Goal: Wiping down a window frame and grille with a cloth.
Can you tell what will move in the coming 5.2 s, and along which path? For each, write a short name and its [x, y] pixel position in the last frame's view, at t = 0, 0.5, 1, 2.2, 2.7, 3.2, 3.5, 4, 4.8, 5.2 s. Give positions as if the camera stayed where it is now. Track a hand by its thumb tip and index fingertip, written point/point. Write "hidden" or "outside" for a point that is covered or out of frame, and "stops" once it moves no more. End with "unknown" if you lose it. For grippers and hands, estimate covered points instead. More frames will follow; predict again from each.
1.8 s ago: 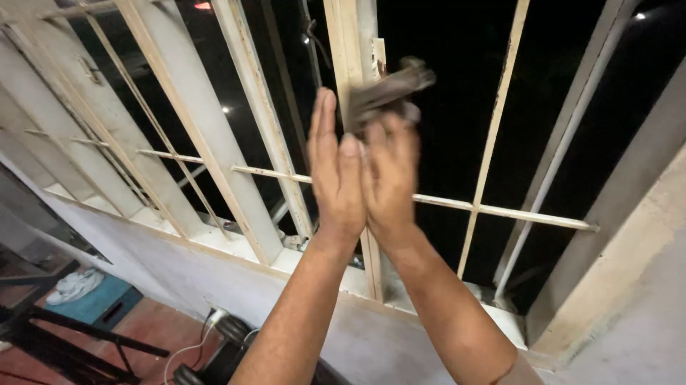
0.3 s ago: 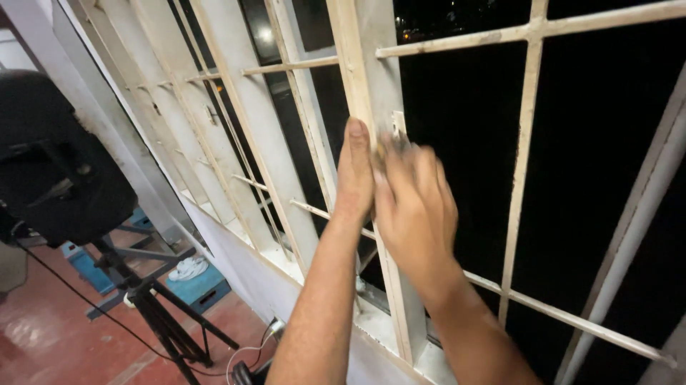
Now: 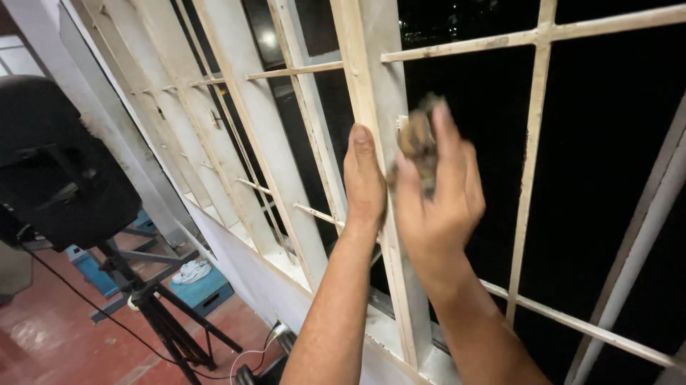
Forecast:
grey cleaning cloth: [419, 139] [404, 134] [413, 152] [394, 144] [378, 95] [350, 94] [370, 142] [385, 156] [379, 118] [370, 105]
left hand: [354, 131]/[386, 121] [356, 136]/[387, 126] [360, 136]/[389, 127] [369, 139]/[414, 136] [353, 151]/[413, 139] [342, 153]/[400, 141] [355, 149]/[410, 148] [361, 150]/[417, 151] [362, 147]/[408, 139] [352, 151]/[405, 146]
right hand: [406, 154]/[437, 111] [404, 165]/[408, 141] [400, 197]/[396, 161] [395, 183]/[378, 154] [385, 143]/[358, 108] [353, 142]/[331, 102] [379, 182]/[362, 154] [392, 191]/[382, 177] [382, 157]/[361, 128] [376, 143]/[351, 101]

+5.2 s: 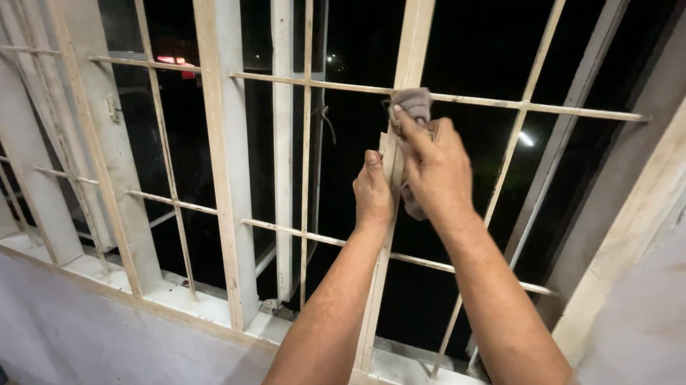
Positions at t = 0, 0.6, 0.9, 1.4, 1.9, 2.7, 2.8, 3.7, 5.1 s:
grey cleaning cloth: [412, 115] [399, 223] [394, 200] [396, 219] [402, 213] [388, 233] [384, 252] [389, 222] [397, 204]
left hand: [372, 154]/[389, 156] [382, 149]/[396, 154] [372, 152]/[392, 152] [371, 156]/[402, 159] [367, 159]/[402, 160] [368, 182]/[397, 198] [364, 183]/[395, 194] [354, 195]/[393, 195] [375, 225]/[367, 209]
right hand: [408, 145]/[397, 111] [398, 237]/[388, 219] [394, 223]/[385, 198] [396, 241]/[387, 219] [409, 234]/[396, 219] [403, 261]/[378, 241] [403, 279]/[377, 265] [397, 250]/[381, 232] [405, 229]/[390, 212]

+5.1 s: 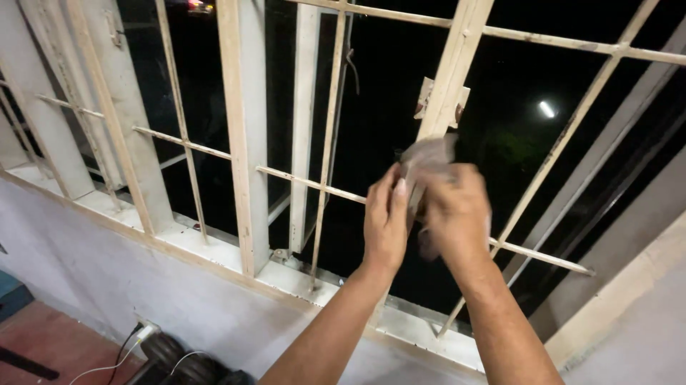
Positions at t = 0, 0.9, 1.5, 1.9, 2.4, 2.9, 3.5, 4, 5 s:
grey cleaning cloth: [428, 166] [445, 163] [420, 159] [414, 159] [407, 169] [408, 178] [431, 206] [459, 157] [393, 88]
left hand: [401, 188]/[392, 169] [409, 168]/[408, 138] [394, 147]/[408, 133] [388, 148]/[403, 133] [372, 153]/[406, 134] [376, 154]/[405, 135] [401, 156]/[408, 142] [407, 154]/[414, 148] [372, 124]/[393, 116]
right hand: [432, 195]/[419, 174] [447, 189]/[432, 163] [423, 186]/[410, 156] [416, 190]/[403, 157] [408, 198]/[392, 172] [409, 207]/[394, 186] [432, 178]/[432, 156] [452, 165]/[454, 135] [381, 112]/[387, 103]

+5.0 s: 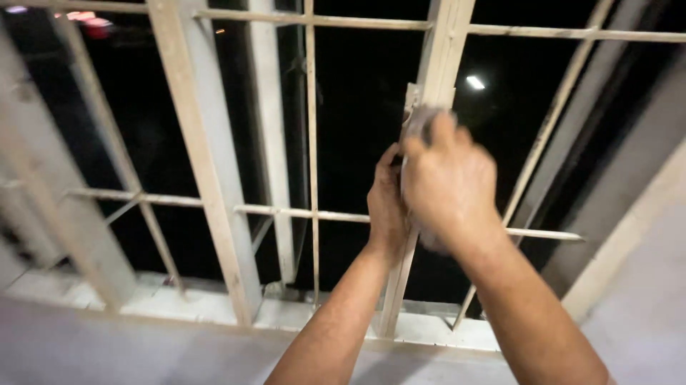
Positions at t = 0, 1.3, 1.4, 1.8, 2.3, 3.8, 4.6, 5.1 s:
grey cleaning cloth: [423, 128] [395, 120] [385, 128] [368, 104] [380, 125] [383, 169] [406, 160] [408, 206]
left hand: [392, 164]/[405, 147] [403, 140]/[383, 99] [403, 154]/[392, 112] [374, 125]/[388, 123] [327, 122]/[358, 119] [394, 179]/[389, 159] [435, 181]/[429, 165] [408, 217]/[404, 205]
right hand: [417, 156]/[419, 145] [405, 158]/[439, 123] [419, 159]/[440, 123] [411, 169]/[440, 132] [412, 172]/[436, 133] [428, 170]/[443, 139] [451, 179]/[453, 137] [463, 170]/[460, 130]

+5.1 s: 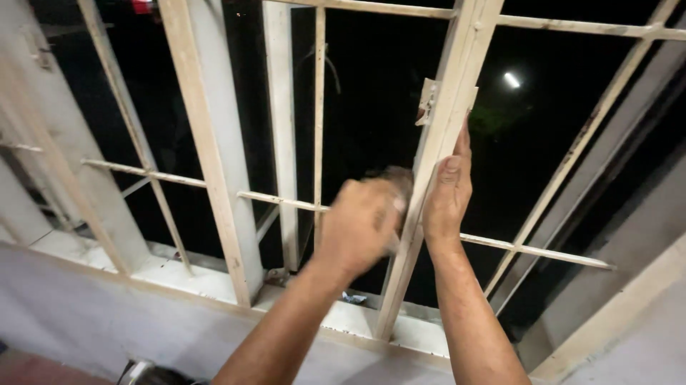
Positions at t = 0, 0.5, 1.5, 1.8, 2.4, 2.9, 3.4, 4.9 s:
grey cleaning cloth: [394, 190] [381, 220] [405, 223] [371, 200] [336, 156] [326, 168] [340, 156] [297, 160]
left hand: [393, 200]/[391, 189] [392, 208]/[380, 210] [415, 233]/[404, 225] [363, 197]/[366, 199] [323, 154]/[324, 130] [312, 147]/[316, 134] [323, 131]/[325, 120] [280, 151]/[275, 145]
right hand: [451, 160]/[460, 120] [452, 166]/[464, 124] [461, 178]/[472, 137] [406, 217]/[422, 202] [342, 192]/[344, 158] [335, 194]/[331, 159] [332, 210]/[332, 195] [339, 154]/[331, 135]

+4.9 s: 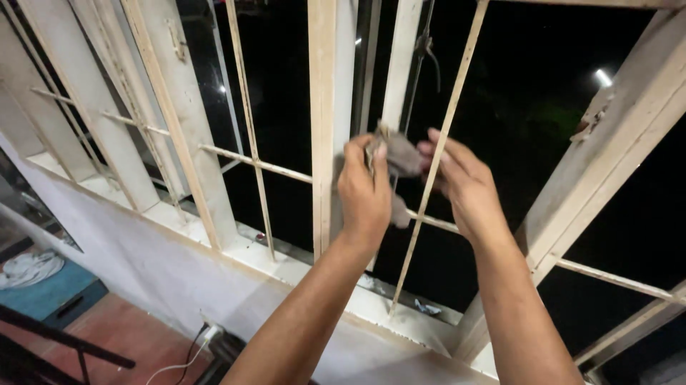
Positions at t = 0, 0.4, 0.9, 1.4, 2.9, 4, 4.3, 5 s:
grey cleaning cloth: [397, 158] [426, 64] [431, 46] [433, 71] [450, 9] [429, 59] [423, 64] [401, 88]
left hand: [382, 147]/[374, 140] [415, 79]/[414, 59] [409, 64]/[419, 28] [429, 104]/[438, 61] [438, 56]/[446, 1] [420, 95]/[423, 59] [415, 100]/[418, 62] [401, 129]/[402, 86]
right hand: [440, 155]/[429, 134] [409, 78]/[418, 48] [404, 88]/[421, 63] [423, 84]/[426, 64] [412, 90]/[441, 51] [423, 88]/[425, 67] [437, 75]/[422, 77] [436, 68]/[423, 67]

